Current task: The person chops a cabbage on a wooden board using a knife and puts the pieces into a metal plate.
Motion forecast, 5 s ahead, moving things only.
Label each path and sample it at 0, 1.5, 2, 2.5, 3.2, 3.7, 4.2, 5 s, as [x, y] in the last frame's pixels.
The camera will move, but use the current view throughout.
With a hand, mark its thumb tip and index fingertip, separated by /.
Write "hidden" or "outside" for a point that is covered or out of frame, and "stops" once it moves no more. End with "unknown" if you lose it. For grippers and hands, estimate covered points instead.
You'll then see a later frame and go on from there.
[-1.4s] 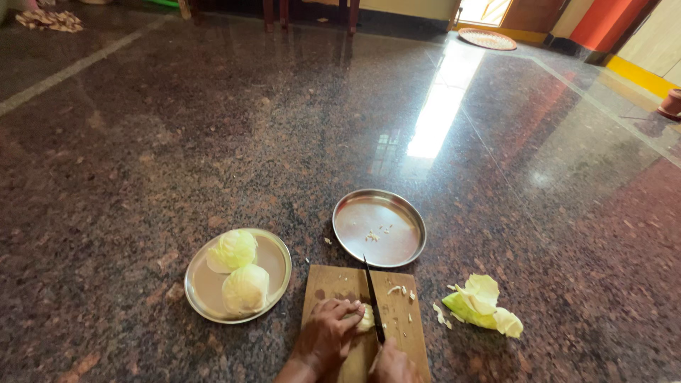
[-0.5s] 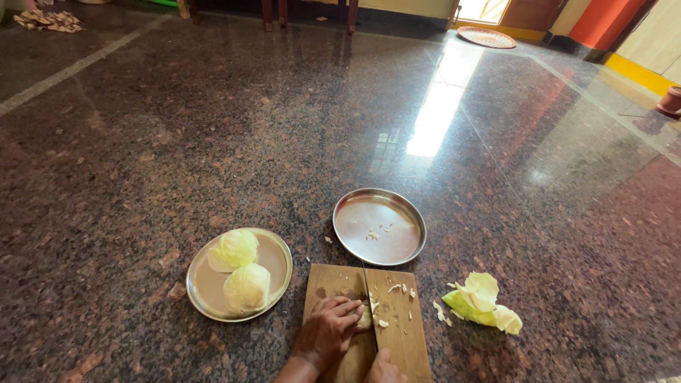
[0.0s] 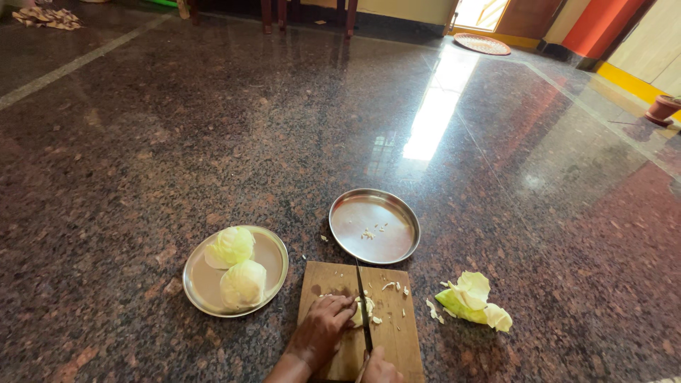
dark-bladed kitchen knife: [364, 311] [358, 303] [355, 329] [360, 309] [352, 308] [353, 302] [362, 299] [353, 338]
left hand: [344, 320]/[356, 305] [339, 322]/[352, 306] [330, 322]/[350, 305] [336, 319]/[354, 306] [337, 319]/[348, 307] [334, 317]/[349, 308] [345, 321]/[347, 311] [333, 316]/[343, 311]
right hand: [367, 355]/[377, 353] [360, 351]/[371, 356] [359, 361]/[369, 355] [359, 358]/[369, 354] [350, 358]/[361, 356] [342, 353]/[352, 354] [363, 355]/[372, 354] [353, 362]/[363, 354]

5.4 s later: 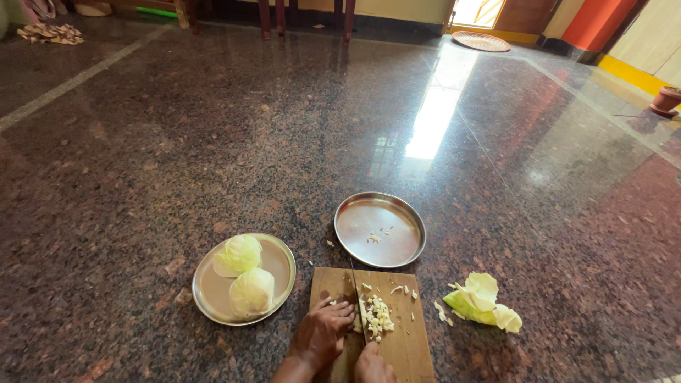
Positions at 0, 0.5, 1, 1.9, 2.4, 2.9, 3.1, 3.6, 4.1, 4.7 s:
dark-bladed kitchen knife: [359, 303] [368, 302] [359, 322] [365, 303] [370, 306] [368, 300] [366, 305] [366, 301] [372, 295] [355, 304]
left hand: [345, 325]/[353, 317] [349, 326]/[358, 310] [346, 326]/[352, 323] [346, 323]/[353, 315] [350, 324]/[353, 315] [362, 328]/[365, 315] [362, 332]/[365, 323] [357, 324]/[362, 322] [356, 325]/[364, 312] [342, 320]/[346, 312]
right hand: [359, 360]/[367, 358] [371, 358]/[380, 354] [353, 365]/[362, 359] [370, 357]/[378, 351] [368, 357]/[381, 353] [360, 348]/[379, 345] [362, 351]/[375, 346] [370, 351]/[378, 346] [372, 340]/[380, 342] [358, 363]/[368, 348]

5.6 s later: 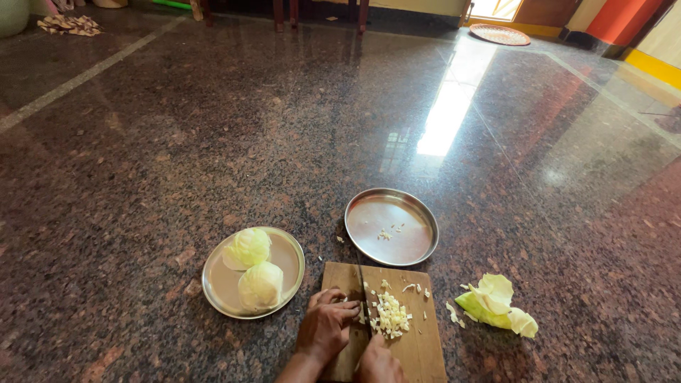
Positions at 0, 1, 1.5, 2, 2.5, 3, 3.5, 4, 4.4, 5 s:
dark-bladed kitchen knife: [365, 298] [360, 313] [370, 300] [367, 300] [361, 311] [376, 298] [358, 305] [363, 301] [383, 299] [389, 300]
cut cabbage piece: [361, 312] [357, 313] [359, 313] [362, 314] [359, 313] [357, 312] [357, 314] [391, 315] stops
left hand: [351, 318]/[358, 311] [348, 318]/[353, 308] [351, 317]/[357, 310] [356, 320]/[356, 303] [351, 317]/[355, 307] [353, 314]/[353, 305] [346, 314]/[349, 308] [351, 316]/[352, 309] [361, 335]/[382, 304] [360, 347]/[376, 306]
right hand: [365, 358]/[377, 348] [368, 359]/[373, 354] [370, 357]/[379, 349] [367, 358]/[378, 355] [365, 358]/[372, 353] [369, 358]/[384, 345] [367, 351]/[374, 345] [364, 343]/[371, 339] [378, 335]/[378, 350] [383, 332]/[379, 345]

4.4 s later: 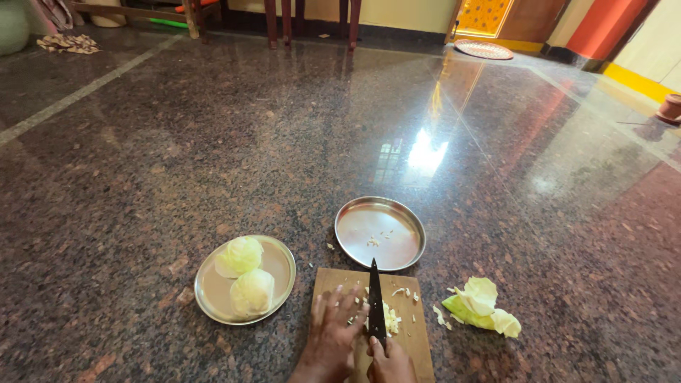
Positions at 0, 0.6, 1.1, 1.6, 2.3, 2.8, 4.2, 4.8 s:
dark-bladed kitchen knife: [376, 303] [382, 304] [383, 292] [394, 292] [418, 259] [415, 233] [334, 271] [366, 261]
wooden cutting board: [369, 324] [369, 324] [369, 324] [363, 322] [367, 313] [344, 274] [366, 267] [345, 269]
cut cabbage piece: [387, 318] [387, 318] [376, 315] [372, 314] [375, 309] [351, 260] [376, 255] [374, 256]
round steel plate: [380, 234] [380, 234] [380, 234] [380, 234] [380, 234] [375, 226] [400, 260] [400, 260]
left hand: [353, 338]/[373, 307] [352, 350]/[367, 310] [358, 308]/[356, 303] [322, 314]/[316, 316] [315, 297]/[320, 306] [290, 261]/[293, 267] [312, 247]/[317, 257] [306, 246]/[304, 258]
right hand: [372, 339]/[372, 354] [376, 336]/[373, 349] [385, 337]/[397, 341] [393, 329]/[406, 332] [425, 293]/[437, 289] [422, 245]/[422, 234] [354, 324]/[363, 299] [386, 300]/[389, 287]

